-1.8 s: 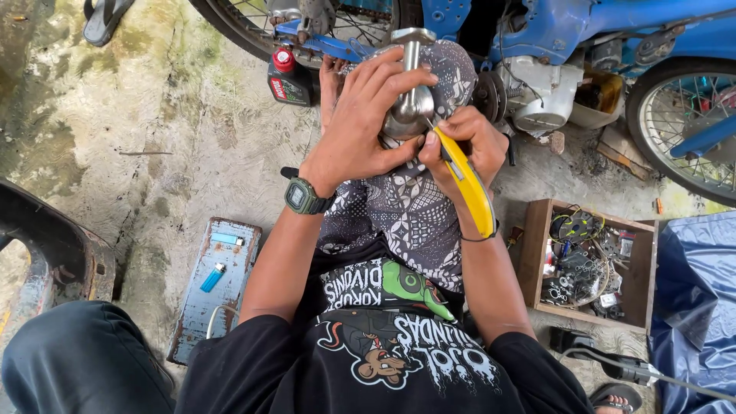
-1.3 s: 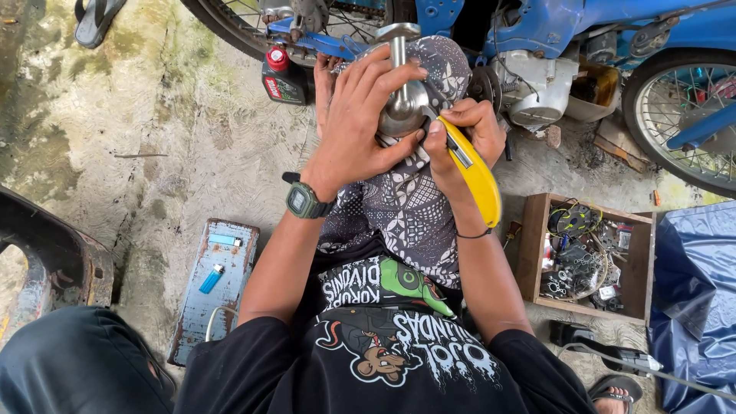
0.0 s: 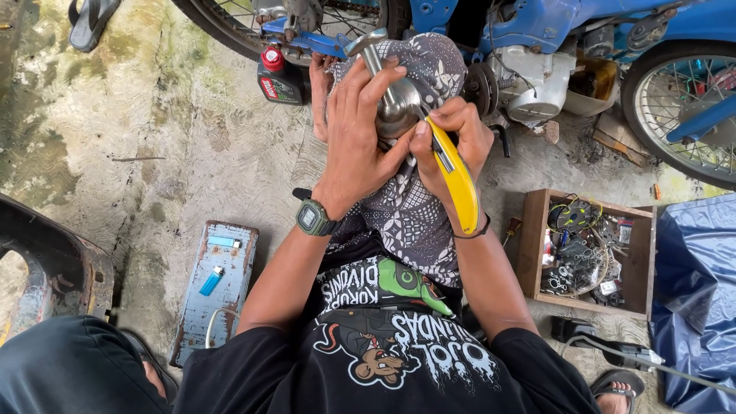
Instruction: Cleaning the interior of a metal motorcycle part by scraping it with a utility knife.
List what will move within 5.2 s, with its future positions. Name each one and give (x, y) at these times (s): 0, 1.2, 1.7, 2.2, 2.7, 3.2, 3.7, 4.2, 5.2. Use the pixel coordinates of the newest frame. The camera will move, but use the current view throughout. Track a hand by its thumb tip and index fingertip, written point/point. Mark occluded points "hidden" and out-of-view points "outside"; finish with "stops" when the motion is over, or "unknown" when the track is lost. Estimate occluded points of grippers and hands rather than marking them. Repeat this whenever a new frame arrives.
shiny metal motorcycle part with pipe and flange: (389, 90) (386, 90) (386, 91) (387, 91) (389, 91) (394, 89) (388, 85) (410, 100) (412, 102)
yellow utility knife: (453, 174) (452, 178) (455, 176) (455, 172) (457, 170) (464, 170) (466, 175) (466, 185) (452, 186)
left hand: (418, 123)/(401, 74) (417, 125)/(400, 74) (417, 126)/(403, 75) (416, 127)/(404, 75) (415, 126)/(407, 76) (401, 137)/(415, 81) (405, 117)/(382, 86) (393, 81)/(402, 99) (392, 67)/(415, 90)
right hand: (421, 124)/(436, 129) (415, 133)/(429, 136) (417, 128)/(432, 136) (420, 124)/(434, 129) (420, 123)/(435, 128) (430, 129)/(439, 119) (431, 128)/(446, 120) (422, 134)/(440, 136) (410, 135)/(424, 143)

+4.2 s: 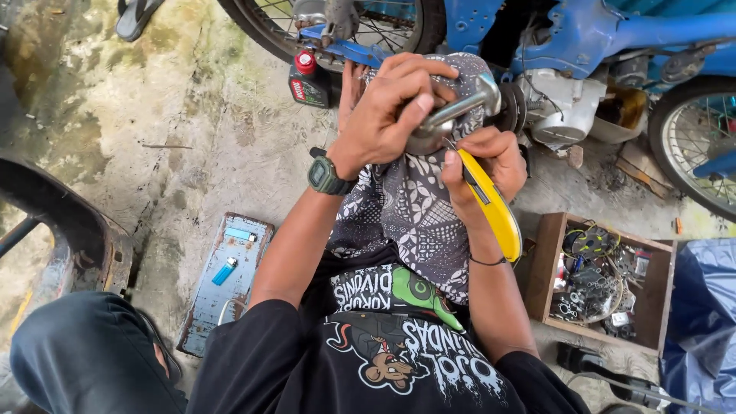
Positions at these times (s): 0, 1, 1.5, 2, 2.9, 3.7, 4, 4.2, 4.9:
yellow utility knife: (490, 202) (476, 202) (476, 197) (477, 198) (500, 185) (499, 207) (501, 219) (498, 212) (494, 199)
left hand: (430, 96)/(435, 113) (431, 83)/(449, 106) (429, 89)/(442, 108) (427, 93)/(441, 108) (420, 111)/(428, 118) (452, 156)/(430, 127) (457, 160)/(433, 117) (454, 158)/(438, 106) (459, 160)/(439, 112)
right hand: (452, 149)/(469, 152) (440, 149)/(452, 157) (441, 143)/(455, 151) (442, 141)/(454, 152) (465, 132)/(472, 140) (480, 168)/(481, 161) (475, 180)/(490, 179) (460, 214)/(492, 170) (499, 306)/(491, 182)

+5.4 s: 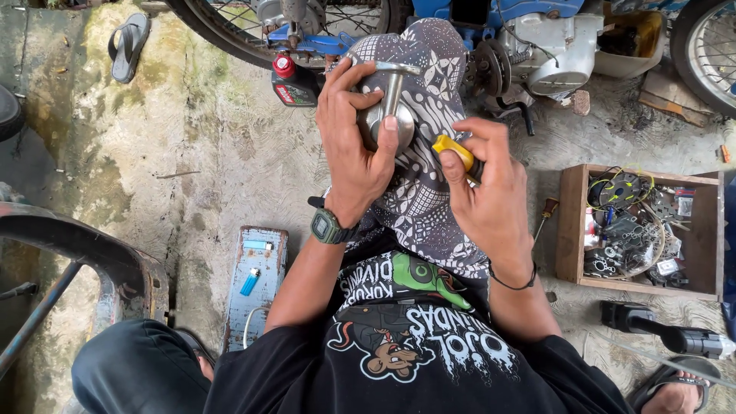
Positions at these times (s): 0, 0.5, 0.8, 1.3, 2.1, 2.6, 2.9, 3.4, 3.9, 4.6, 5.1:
shiny metal motorcycle part with pipe and flange: (390, 108) (390, 113) (390, 112) (387, 109) (390, 109) (390, 111) (388, 109) (386, 110) (388, 104) (381, 68) (378, 67)
yellow utility knife: (455, 153) (445, 160) (444, 155) (442, 149) (445, 138) (444, 141) (442, 139) (445, 127) (465, 141) (459, 87) (466, 91)
left hand: (388, 119)/(379, 103) (387, 126)/(384, 103) (387, 118)/(381, 106) (382, 116)/(381, 105) (383, 122)/(387, 101) (383, 123)/(387, 98) (381, 120)/(385, 97) (376, 124)/(383, 98) (380, 114)/(385, 98) (381, 52)/(382, 61) (377, 53)/(379, 62)
right hand: (446, 153)/(460, 129) (422, 158)/(438, 152) (415, 144)/(437, 152) (412, 136)/(434, 146) (414, 120)/(433, 134) (414, 125)/(435, 137) (411, 124)/(433, 136) (417, 112)/(438, 127) (440, 124)/(443, 126) (413, 69)/(426, 79) (398, 77)/(426, 94)

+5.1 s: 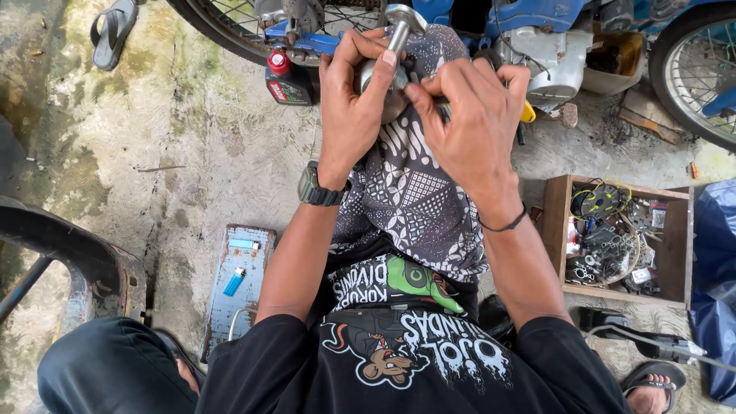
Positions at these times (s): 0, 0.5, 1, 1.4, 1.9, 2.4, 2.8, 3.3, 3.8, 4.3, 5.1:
shiny metal motorcycle part with pipe and flange: (389, 69) (386, 67) (384, 64) (385, 65) (384, 65) (386, 64) (384, 63) (383, 86) (382, 90) (380, 83) (379, 79)
yellow utility knife: (475, 98) (473, 99) (475, 96) (476, 92) (478, 99) (474, 107) (476, 104) (458, 106) (477, 110) (481, 115) (477, 117)
left hand: (389, 54)/(390, 63) (389, 49)/(386, 63) (385, 46)/(384, 59) (386, 48)/(384, 63) (385, 51)/(382, 63) (382, 54)/(383, 62) (382, 54)/(382, 61) (362, 83)/(372, 63) (402, 134)/(375, 77) (407, 124)/(390, 80) (406, 124)/(384, 65)
right hand: (408, 80)/(434, 99) (403, 86)/(430, 101) (406, 81)/(435, 99) (408, 72)/(435, 92) (398, 82)/(426, 95) (396, 94)/(428, 112) (398, 85)/(430, 103) (423, 100)/(438, 101) (417, 99)/(432, 111) (412, 107)/(430, 114) (411, 102)/(427, 116)

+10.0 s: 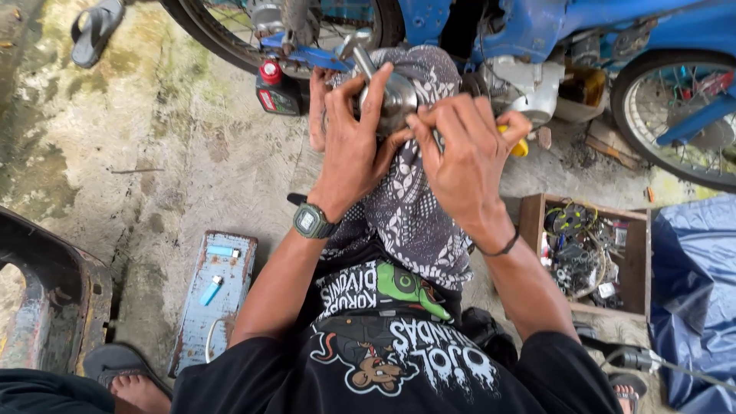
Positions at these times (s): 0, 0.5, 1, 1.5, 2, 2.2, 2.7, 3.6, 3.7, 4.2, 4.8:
yellow utility knife: (475, 129) (479, 128) (486, 118) (487, 115) (488, 118) (481, 127) (487, 114) (484, 113) (478, 120) (487, 110) (485, 114)
right hand: (408, 116)/(424, 122) (411, 113)/(427, 123) (416, 100)/(438, 113) (419, 95)/(436, 108) (421, 100)/(439, 112) (414, 114)/(434, 123) (421, 97)/(438, 110) (419, 96)/(435, 111) (410, 112)/(430, 127) (418, 95)/(437, 114) (414, 109)/(433, 120)

